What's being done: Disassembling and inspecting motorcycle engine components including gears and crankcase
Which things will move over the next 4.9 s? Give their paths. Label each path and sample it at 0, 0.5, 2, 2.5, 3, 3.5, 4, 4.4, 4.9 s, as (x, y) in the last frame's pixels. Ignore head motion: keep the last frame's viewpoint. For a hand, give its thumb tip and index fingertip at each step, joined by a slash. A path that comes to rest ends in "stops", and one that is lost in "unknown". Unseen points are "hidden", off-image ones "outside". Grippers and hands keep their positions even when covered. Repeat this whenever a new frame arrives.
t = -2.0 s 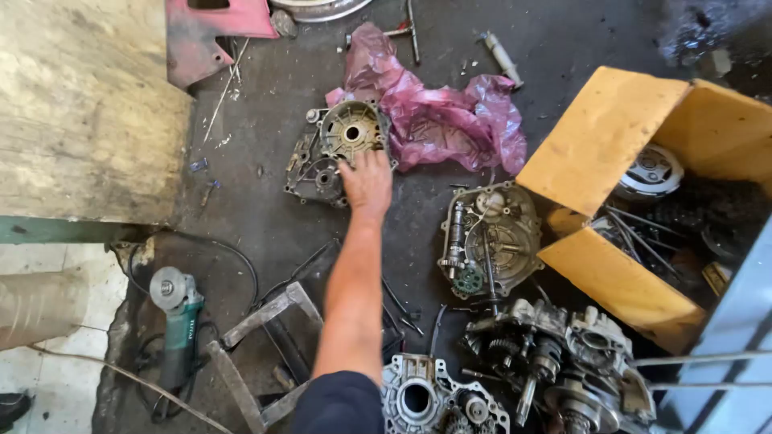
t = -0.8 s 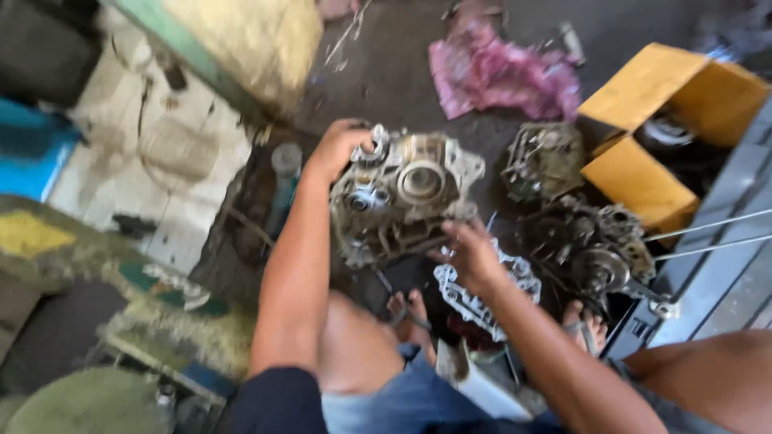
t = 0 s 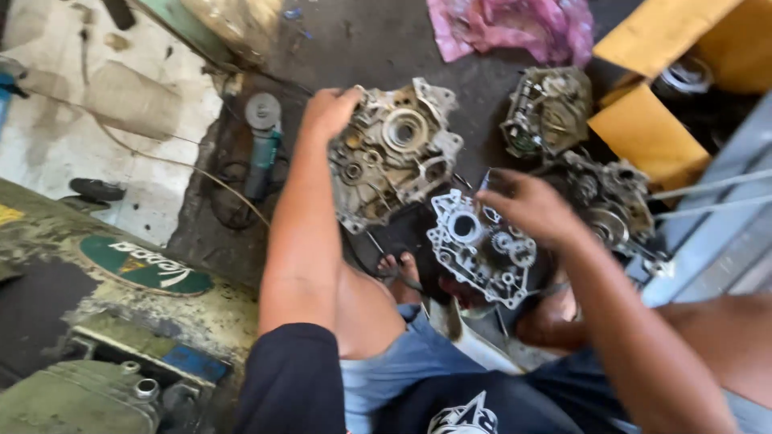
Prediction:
red-handled pliers: hidden hidden hidden hidden hidden hidden hidden (465, 211) (615, 224)
left hand: (363, 93)/(351, 103) (364, 94)/(336, 72) (487, 230)/(488, 223) (490, 230)/(486, 227) (479, 238)/(471, 236) (410, 200)/(403, 205) (406, 202)/(401, 204) (477, 210)/(468, 206) (633, 248)/(627, 228)
right hand: (475, 194)/(489, 178) (646, 262)/(663, 219) (526, 244)/(524, 241) (515, 234)/(517, 235) (513, 250)/(515, 251) (510, 283)/(531, 255) (506, 261)/(518, 241) (531, 247)/(552, 219) (584, 231)/(664, 184)

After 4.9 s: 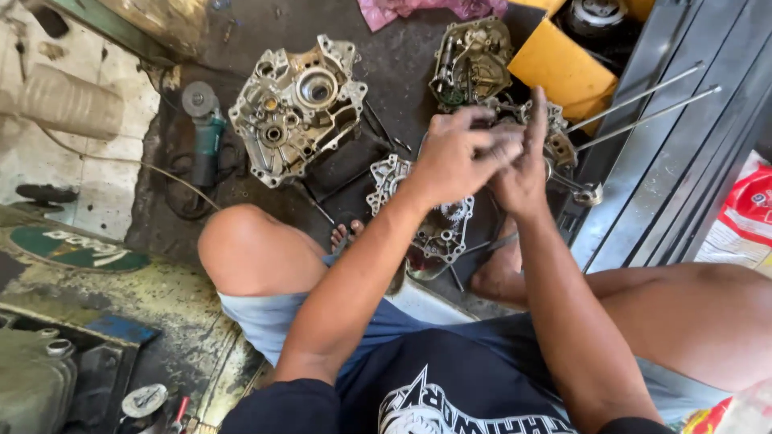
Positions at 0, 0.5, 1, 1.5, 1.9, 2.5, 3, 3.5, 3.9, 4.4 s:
red-handled pliers: (501, 135) (485, 168) (465, 169) (465, 169) (462, 168) (457, 172) stops
left hand: (510, 151)/(508, 135) (434, 185)/(436, 169) (430, 186)/(437, 182) (428, 187)/(432, 191) (427, 189)/(430, 194) (424, 192)/(430, 197) (434, 206)/(440, 192) (452, 229)/(452, 186) (467, 193)/(465, 178) (459, 189)/(460, 183)
right hand: (484, 153)/(539, 87) (489, 176)/(502, 138) (473, 181)/(480, 133) (471, 179)/(473, 140) (466, 188)/(459, 155) (460, 184)/(453, 164) (462, 178)/(463, 147) (504, 142)/(497, 130) (477, 184)/(482, 146) (468, 192)/(466, 150)

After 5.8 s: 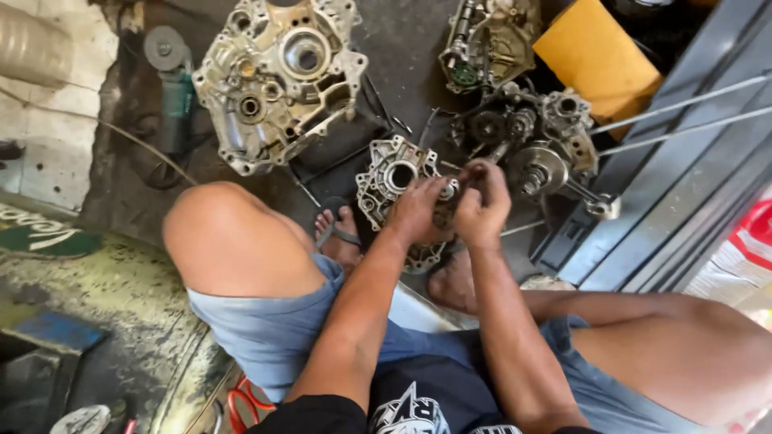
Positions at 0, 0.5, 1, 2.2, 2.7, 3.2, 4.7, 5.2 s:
crankcase half with small gears: (410, 203) (410, 210) (413, 218) (414, 203) stops
red-handled pliers: (468, 181) (519, 182) (605, 218) (500, 211) hidden hidden (496, 212) (496, 212)
grooved gear shift drum: (449, 187) (449, 187) (449, 187) (449, 187) (449, 187) (449, 187) (458, 193) (443, 135)
small dark shift fork: hidden hidden (462, 180) (403, 153) (397, 158) (397, 162) hidden (383, 108)
left hand: (453, 237)/(448, 180) (466, 235)/(448, 180) (475, 196)/(483, 173) (413, 159)/(408, 157) (406, 163)/(402, 164) (407, 164)/(401, 163) (458, 201)/(444, 187) (426, 137)/(417, 120)
right hand: (481, 188)/(476, 169) (527, 202)/(523, 166) (646, 232)/(683, 203) (486, 236)/(497, 237) (482, 196)/(477, 182) (481, 213)/(492, 194) (456, 225)/(453, 211) (480, 164)/(477, 147)

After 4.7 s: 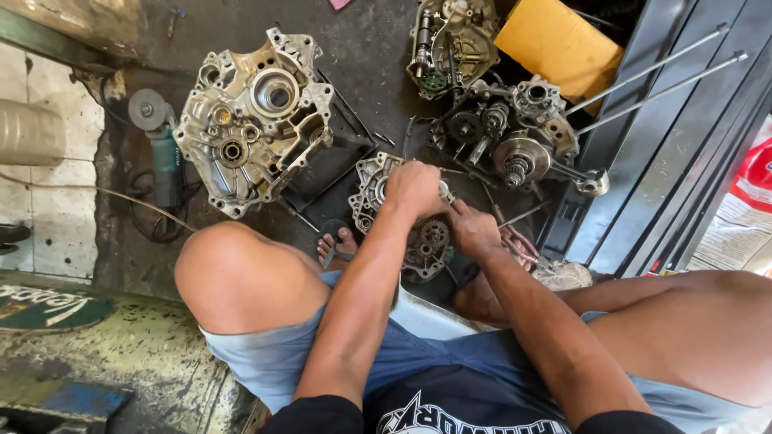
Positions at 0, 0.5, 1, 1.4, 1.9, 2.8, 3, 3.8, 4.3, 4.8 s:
grooved gear shift drum: (444, 195) (409, 140) (309, 98) (208, 37) (202, 95) (172, 90) (177, 89) (188, 95) (186, 100) (182, 99)
small dark shift fork: hidden (347, 131) (209, 88) (112, 91) (23, 93) outside outside (25, 81) (27, 82) (45, 86)
left hand: (446, 203)/(430, 192) (392, 151)/(383, 136) (272, 111)/(271, 93) (65, 77)/(74, 55) (20, 63)/(40, 68) outside/(20, 70) outside/(22, 76) (19, 59)/(42, 64) (22, 58)/(44, 66) (50, 70)/(61, 71)
right hand: (451, 225)/(445, 212) (457, 164)/(452, 148) (369, 134)/(375, 84) (254, 48)/outside (216, 97)/(210, 54) (177, 99)/(172, 65) (181, 102)/(181, 67) (191, 109)/(187, 79) (192, 103)/(184, 81) (179, 108)/(195, 79)

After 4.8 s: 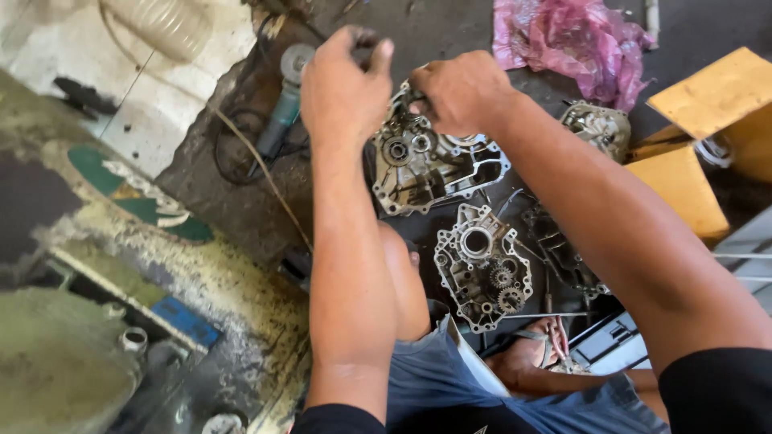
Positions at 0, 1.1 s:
left hand: (388, 46)/(377, 44) (419, 117)/(390, 96)
right hand: (405, 107)/(426, 89) (525, 302)/(528, 296)

